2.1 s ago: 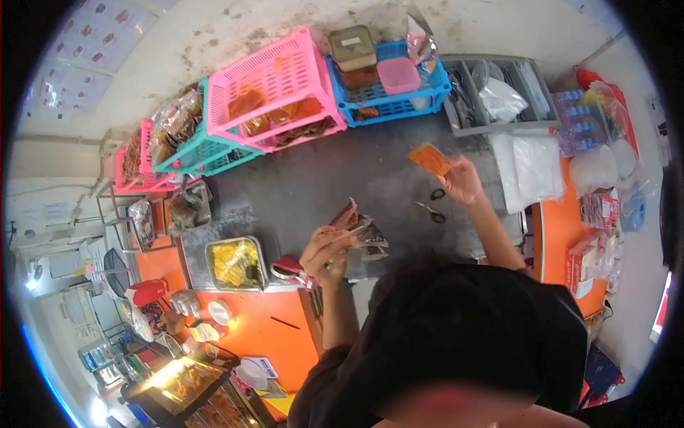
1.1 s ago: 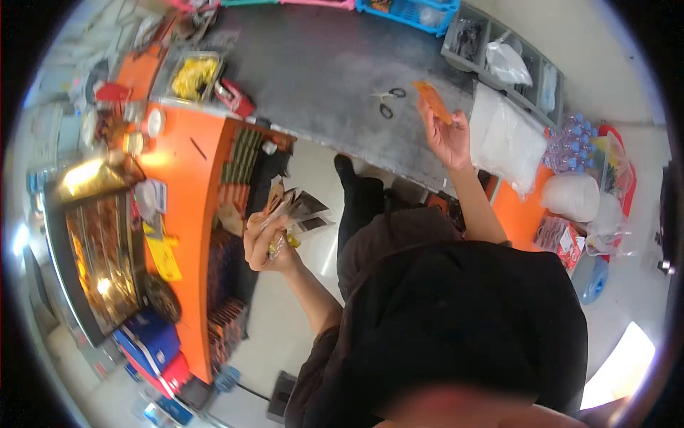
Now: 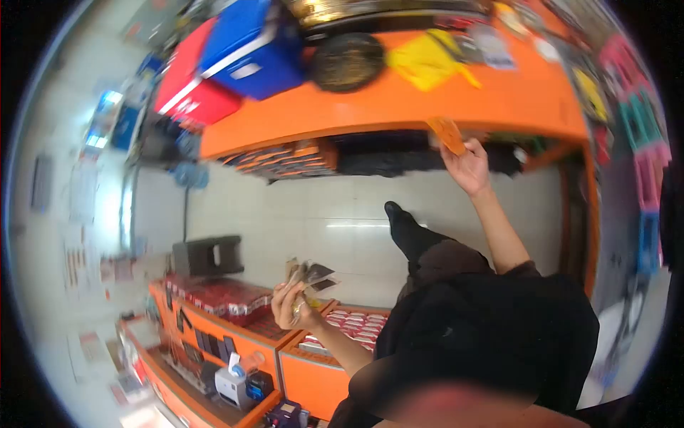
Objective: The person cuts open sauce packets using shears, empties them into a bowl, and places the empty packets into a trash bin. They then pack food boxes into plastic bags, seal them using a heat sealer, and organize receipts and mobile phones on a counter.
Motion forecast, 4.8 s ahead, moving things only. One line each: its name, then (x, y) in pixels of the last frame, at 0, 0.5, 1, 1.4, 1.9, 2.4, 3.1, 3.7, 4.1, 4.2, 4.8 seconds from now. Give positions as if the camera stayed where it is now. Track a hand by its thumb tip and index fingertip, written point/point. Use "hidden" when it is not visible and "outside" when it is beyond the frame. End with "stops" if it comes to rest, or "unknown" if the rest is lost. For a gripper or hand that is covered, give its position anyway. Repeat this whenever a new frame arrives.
flat orange sauce packet: (447, 135) (203, 141) (176, 143) (158, 128) (157, 94) (179, 54) (209, 8) outside outside outside outside
bunch of empty clear and brown packets: (310, 277) (168, 251) (131, 196) (124, 150) (130, 118) (152, 66) (184, 23) outside outside outside outside
left hand: (301, 290)/(297, 284) (173, 258)/(168, 256) (133, 200)/(132, 198) (124, 157)/(123, 154) (129, 123)/(128, 120) (150, 69)/(149, 67) (182, 25)/(182, 23) outside outside outside outside
right hand: (469, 144)/(449, 127) (201, 135)/(192, 140) (178, 133)/(175, 138) (160, 123)/(157, 124) (158, 93)/(156, 92) (180, 57)/(182, 54) (209, 10)/(212, 8) outside outside outside outside

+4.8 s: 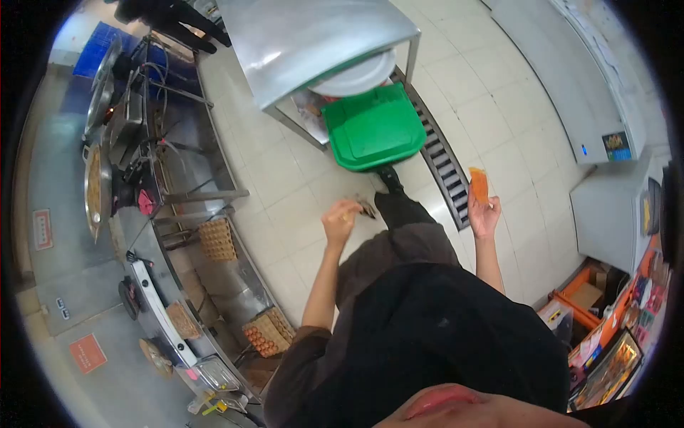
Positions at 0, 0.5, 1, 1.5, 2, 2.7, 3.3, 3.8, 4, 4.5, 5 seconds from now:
flat orange sauce packet: (479, 186) (400, 140) (392, 142) hidden hidden hidden hidden hidden hidden hidden hidden
bunch of empty clear and brown packets: (361, 208) (366, 141) (364, 132) hidden hidden hidden hidden hidden hidden hidden hidden
left hand: (354, 209)/(358, 206) (371, 146)/(367, 142) (342, 161)/(341, 183) (402, 386)/(400, 384) (465, 359)/(468, 357) outside outside outside outside outside outside
right hand: (490, 199)/(482, 179) (411, 138)/(406, 143) (415, 164)/(414, 167) (441, 235)/(446, 234) (331, 343)/(329, 340) outside outside outside outside outside outside

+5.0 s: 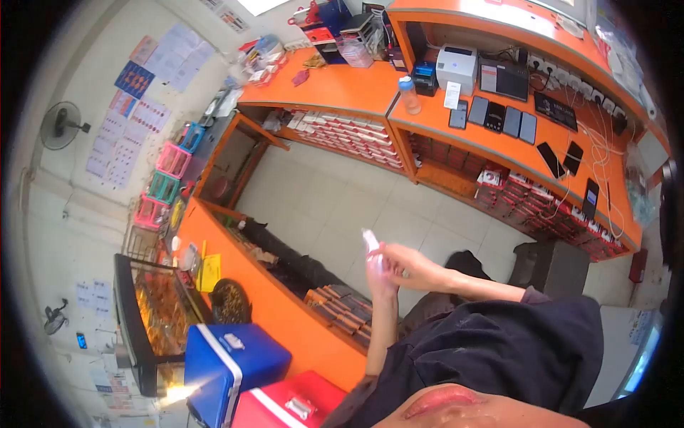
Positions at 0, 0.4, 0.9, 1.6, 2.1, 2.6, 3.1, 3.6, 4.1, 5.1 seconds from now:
small clear plastic pack with white label: (373, 249) (375, 116) (355, 37) (348, 43) (348, 54) (354, 56) stops
left hand: (369, 250)/(383, 246) (370, 113)/(369, 119) (320, 41)/(322, 41) (332, 42)/(333, 35) (334, 38)/(335, 36) (343, 43)/(343, 38) (329, 40)/(328, 37) (351, 145)/(363, 150) (420, 128)/(423, 132) (453, 97)/(453, 98)
right hand: (391, 277)/(375, 256) (379, 112)/(378, 101) (358, 35)/(361, 37) (340, 46)/(343, 45) (354, 53)/(356, 47) (358, 52)/(359, 48) (329, 29)/(329, 28) (342, 128)/(341, 136) (360, 175)/(357, 181) (500, 153)/(502, 157)

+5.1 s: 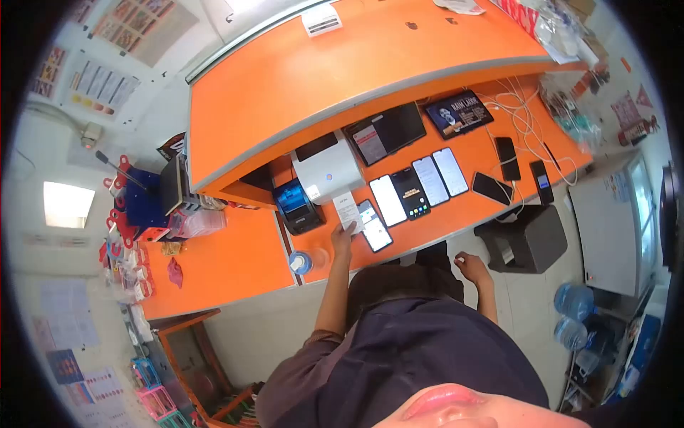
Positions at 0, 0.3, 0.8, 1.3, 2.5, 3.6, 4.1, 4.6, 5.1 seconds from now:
white paper receipt: (347, 212) (349, 212) (348, 213) (343, 208) (348, 211) (349, 225) (437, 191) (443, 205) (464, 224)
short white paper receipt: (321, 19) (321, 19) (321, 19) (321, 24) (392, 155) hidden (445, 171) (442, 210) (459, 222)
left hand: (354, 223)/(353, 219) (358, 225)/(355, 224) (358, 220)/(346, 222) (353, 218)/(343, 219) (334, 201)/(337, 200) (344, 224)/(343, 226) (412, 190)/(421, 185) (426, 201)/(433, 201) (444, 211)/(451, 216)
right hand: (455, 261)/(458, 259) (461, 215)/(460, 210) (432, 112)/(423, 118) (323, 11)/(321, 4) (399, 153)/(379, 156) (448, 204)/(440, 181) (451, 167)/(452, 165) (453, 223)/(447, 206) (467, 234)/(466, 224)

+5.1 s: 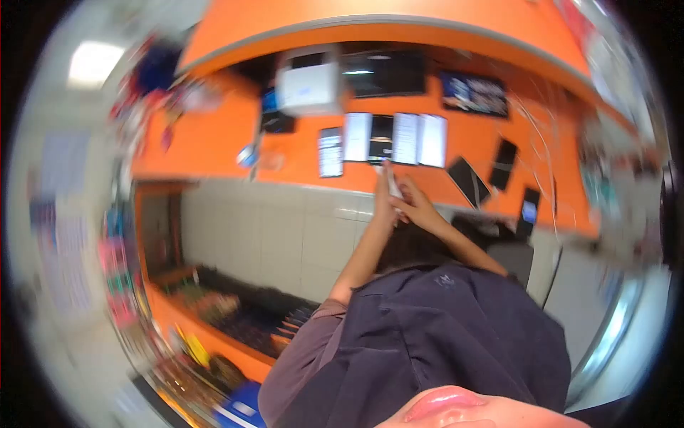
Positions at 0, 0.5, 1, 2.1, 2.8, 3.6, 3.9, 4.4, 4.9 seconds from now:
white paper receipt: (393, 187) (337, 362) (409, 419) hidden hidden hidden hidden hidden hidden
short white paper receipt: (392, 183) (324, 359) (404, 422) hidden hidden hidden hidden hidden hidden
left hand: (382, 164)/(392, 175) (334, 371)/(331, 358) (408, 421)/(406, 421) (454, 386)/(453, 382) (403, 369)/(404, 369) (364, 327)/(351, 325) (435, 347)/(428, 342) (511, 384)/(501, 383) (454, 365)/(449, 367)
right hand: (390, 198)/(396, 188) (341, 358)/(329, 354) (404, 423)/(402, 423) (392, 398)/(392, 396) (414, 372)/(413, 371) (464, 388)/(461, 386) outside/(497, 427) outside outside

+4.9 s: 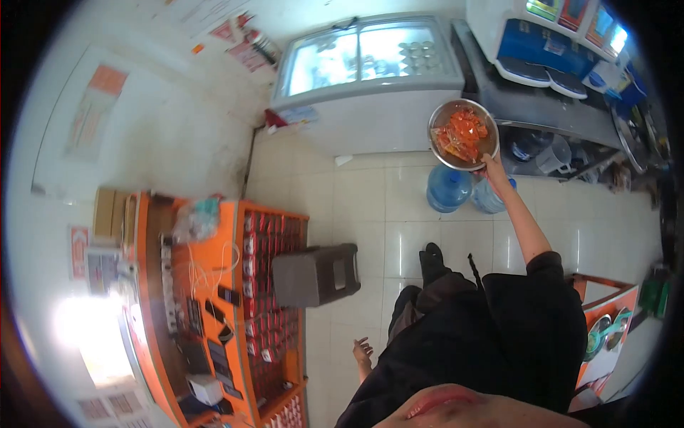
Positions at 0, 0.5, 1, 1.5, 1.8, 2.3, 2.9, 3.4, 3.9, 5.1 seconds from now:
round steel bowl: (463, 135) (315, 329) outside outside outside outside outside outside outside outside
bunch of red-orange sauce packets: (462, 135) (316, 326) (294, 426) outside outside outside outside outside stops
left hand: (352, 339)/(365, 337) (319, 410)/(323, 405) outside outside outside outside outside outside stops
right hand: (483, 155)/(487, 140) (339, 332)/(333, 317) (294, 424)/(286, 417) outside outside outside outside outside outside outside

